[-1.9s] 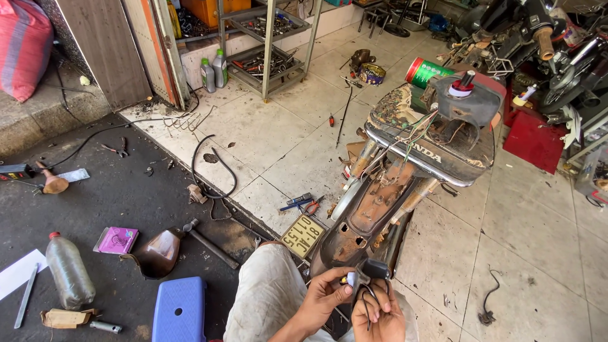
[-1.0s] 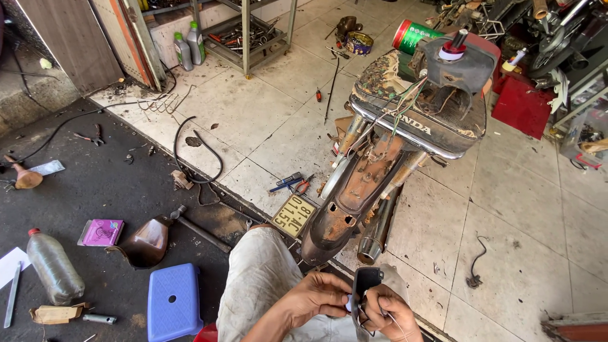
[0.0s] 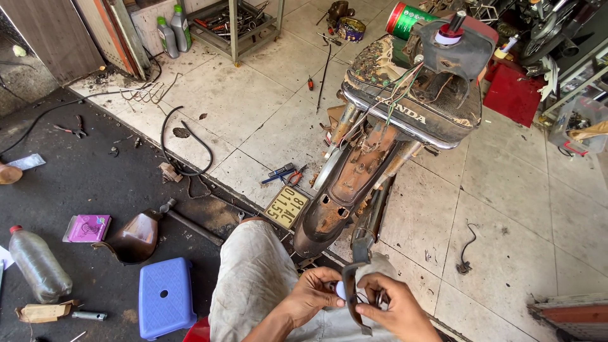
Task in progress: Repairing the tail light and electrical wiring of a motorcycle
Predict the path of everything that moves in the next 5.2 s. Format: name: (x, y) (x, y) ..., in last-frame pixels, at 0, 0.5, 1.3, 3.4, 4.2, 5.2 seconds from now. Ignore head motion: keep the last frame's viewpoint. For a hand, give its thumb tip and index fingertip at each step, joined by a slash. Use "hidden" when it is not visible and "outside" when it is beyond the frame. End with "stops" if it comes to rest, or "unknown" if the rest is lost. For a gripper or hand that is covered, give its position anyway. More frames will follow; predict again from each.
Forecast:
dark plastic signal housing with red bulb and wires: (352, 293) (371, 321) (343, 321) (379, 282) (385, 269) (378, 264)
left hand: (341, 303)/(342, 282) (353, 330)/(361, 312) (333, 325)/(336, 327) (365, 308)/(343, 242) (379, 297)/(385, 273) (360, 288)/(372, 270)
right hand: (358, 314)/(360, 292) outside/(376, 330) outside/(351, 339) unknown

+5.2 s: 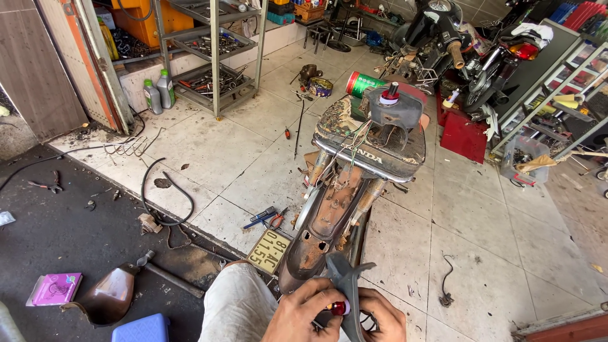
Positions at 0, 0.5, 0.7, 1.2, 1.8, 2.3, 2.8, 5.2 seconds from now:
dark plastic signal housing with red bulb and wires: (348, 296) (332, 291) (327, 290) (325, 292) (334, 299) (336, 310) (334, 304) (343, 310)
left hand: (332, 320)/(341, 301) (320, 313)/(322, 294) (315, 309)/(309, 280) (316, 309)/(318, 291) (319, 318)/(322, 294) (330, 335)/(328, 312) (323, 326)/(322, 305) (318, 333)/(321, 315)
right hand: (345, 318)/(351, 312) (334, 310)/(335, 301) (333, 314)/(331, 296) (330, 314)/(328, 299) (330, 318)/(335, 304) (343, 322)/(352, 319) (334, 317)/(341, 309) unknown

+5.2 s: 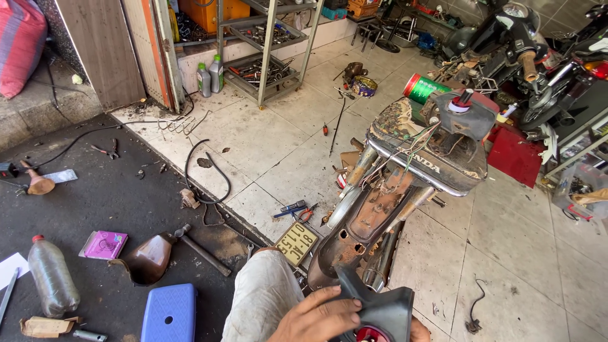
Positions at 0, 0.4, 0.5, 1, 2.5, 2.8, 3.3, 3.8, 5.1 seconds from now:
dark plastic signal housing with red bulb and wires: (378, 314) (362, 303) (356, 302) (346, 278) (360, 256) (359, 252) (376, 263) (396, 287) (439, 328)
left hand: (349, 332)/(355, 315) (357, 322)/(362, 314) (350, 314)/(346, 296) (330, 289)/(328, 265) (345, 260)/(347, 254) (344, 255)/(349, 235) (357, 264)/(361, 260) (383, 287)/(386, 283) (420, 327)/(422, 320)

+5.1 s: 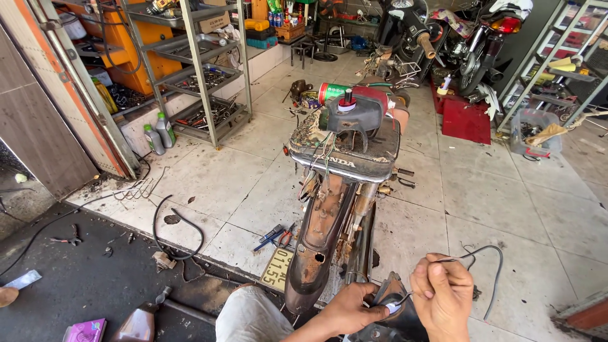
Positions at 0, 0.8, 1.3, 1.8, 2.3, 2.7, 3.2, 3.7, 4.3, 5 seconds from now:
dark plastic signal housing with red bulb and wires: (391, 312) (388, 312) hidden hidden hidden (305, 325) (278, 301) (270, 299) (282, 288) (287, 286)
red tail light assembly with gray housing and rusty bracket: (357, 113) (369, 109) (358, 113) (262, 174) (241, 238) (243, 249) (244, 246) (240, 246) (245, 244) (246, 245)
left hand: (382, 315)/(384, 307) (358, 119)/(360, 117) (337, 130)/(345, 119) (249, 220)/(242, 197) (241, 273)/(232, 269) (245, 284)/(236, 279) (246, 290)/(238, 280) (248, 283)/(235, 281) (246, 281)/(234, 276) (246, 279)/(234, 275)
right hand: (437, 269)/(432, 261) (433, 282)/(428, 272) (410, 292)/(407, 290) (359, 297)/(357, 291) (328, 302)/(325, 295) (312, 292)/(305, 292) (289, 257)/(292, 252) (277, 261)/(277, 251) (291, 250)/(284, 238) (285, 254)/(280, 248)

